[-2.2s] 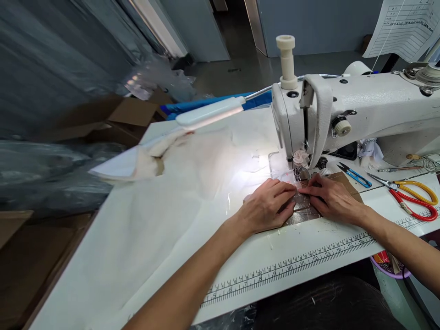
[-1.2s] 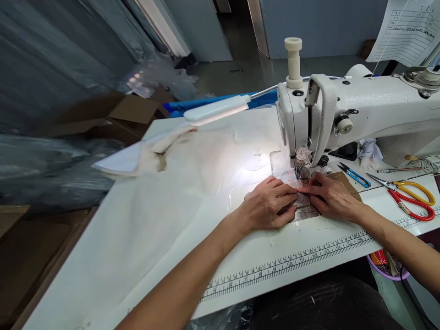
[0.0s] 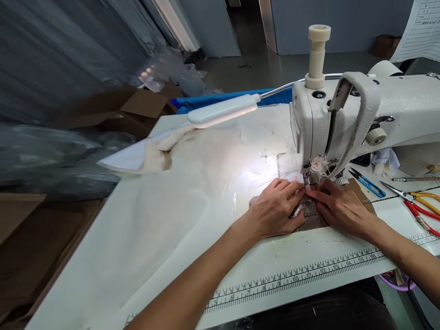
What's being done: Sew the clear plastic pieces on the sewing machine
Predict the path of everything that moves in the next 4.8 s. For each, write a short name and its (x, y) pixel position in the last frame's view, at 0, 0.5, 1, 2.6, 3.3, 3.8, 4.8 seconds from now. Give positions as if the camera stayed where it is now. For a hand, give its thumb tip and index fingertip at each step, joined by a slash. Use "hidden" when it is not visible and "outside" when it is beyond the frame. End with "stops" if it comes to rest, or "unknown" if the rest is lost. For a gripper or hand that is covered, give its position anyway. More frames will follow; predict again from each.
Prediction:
clear plastic piece: (296, 184) (295, 178) (290, 170) hidden hidden hidden hidden
clear plastic piece: hidden hidden hidden hidden hidden (167, 232) (293, 214)
left hand: (303, 208)/(307, 195) (304, 205)/(307, 188) (305, 203)/(304, 186) unknown
right hand: (318, 200)/(305, 192) (317, 198)/(305, 189) (325, 184)/(320, 188) (328, 191)/(321, 192) (327, 197)/(316, 192) (325, 199)/(316, 189) (325, 201)/(313, 194)

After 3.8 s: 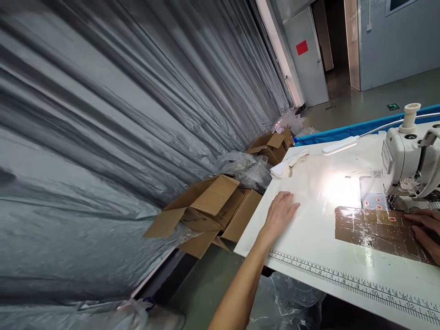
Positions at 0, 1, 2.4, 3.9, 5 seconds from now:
clear plastic piece: (290, 209) (375, 222) (404, 251) (372, 224) (384, 228)
left hand: (295, 202)/(295, 196) (362, 217)/(367, 217) (404, 249)/(400, 253) (371, 193)/(368, 193) (388, 205)/(401, 204)
right hand: (412, 226)/(401, 214) (412, 224)/(397, 216) (410, 223)/(386, 218) (401, 228)/(386, 224) (403, 242)/(384, 220)

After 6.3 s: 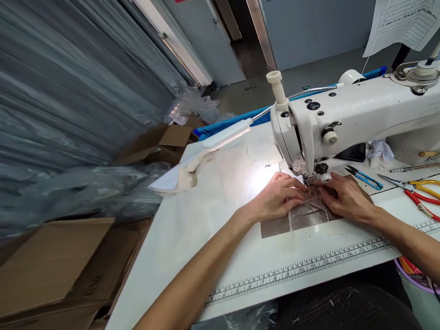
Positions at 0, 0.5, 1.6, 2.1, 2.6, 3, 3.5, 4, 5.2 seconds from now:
clear plastic piece: (302, 206) (292, 209) (291, 202) (298, 199) stops
left hand: (303, 199)/(304, 203) (280, 187)/(282, 189) unknown
right hand: (318, 189)/(312, 189) (313, 198)/(315, 206) (306, 200)/(303, 194) (311, 194)/(301, 190) (312, 197)/(300, 194) (312, 198)/(301, 194) (316, 197)/(303, 193) (316, 199)/(303, 197) (317, 207)/(305, 209)

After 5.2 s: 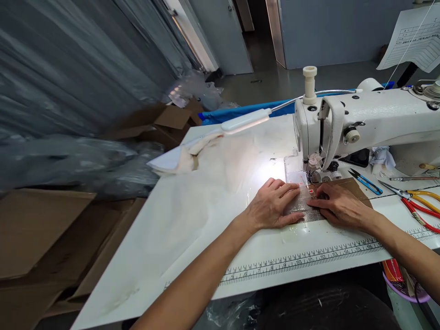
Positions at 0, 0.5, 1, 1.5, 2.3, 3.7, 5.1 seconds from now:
clear plastic piece: (302, 196) (302, 196) (302, 192) (301, 188) (301, 185) (304, 192) (301, 182)
left hand: (305, 215)/(302, 193) (302, 210)/(300, 195) (303, 198)/(304, 187) (305, 197)/(305, 189) (304, 192)/(306, 181) (304, 207)/(307, 205) (306, 196)/(306, 190)
right hand: (320, 204)/(307, 205) (319, 204)/(306, 205) (319, 204)/(306, 205) (321, 202)/(306, 202) (318, 198)/(305, 197) stops

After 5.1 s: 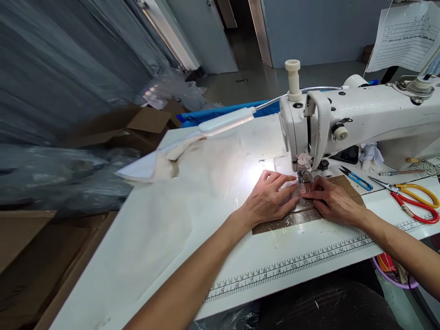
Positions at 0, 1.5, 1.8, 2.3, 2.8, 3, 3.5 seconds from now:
clear plastic piece: (292, 182) (292, 187) (291, 184) (290, 180) (287, 173) (286, 169) (284, 167)
left hand: (298, 197)/(298, 190) (295, 212)/(301, 204) (293, 210)/(301, 198) (296, 206)/(300, 191) (297, 203)/(298, 185) (299, 203)/(297, 184) (300, 200)/(296, 178)
right hand: (311, 198)/(299, 198) (313, 198)/(297, 194) (311, 195)/(298, 190) (311, 195)/(298, 191) (310, 191)/(300, 187) (315, 177)/(315, 188) (318, 182)/(314, 181)

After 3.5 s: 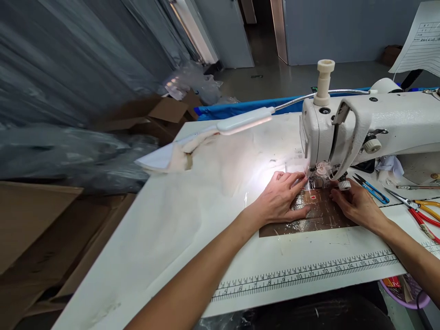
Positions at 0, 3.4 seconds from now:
left hand: (310, 207)/(308, 183) (301, 137)/(302, 134)
right hand: (331, 190)/(327, 189) (347, 205)/(338, 204)

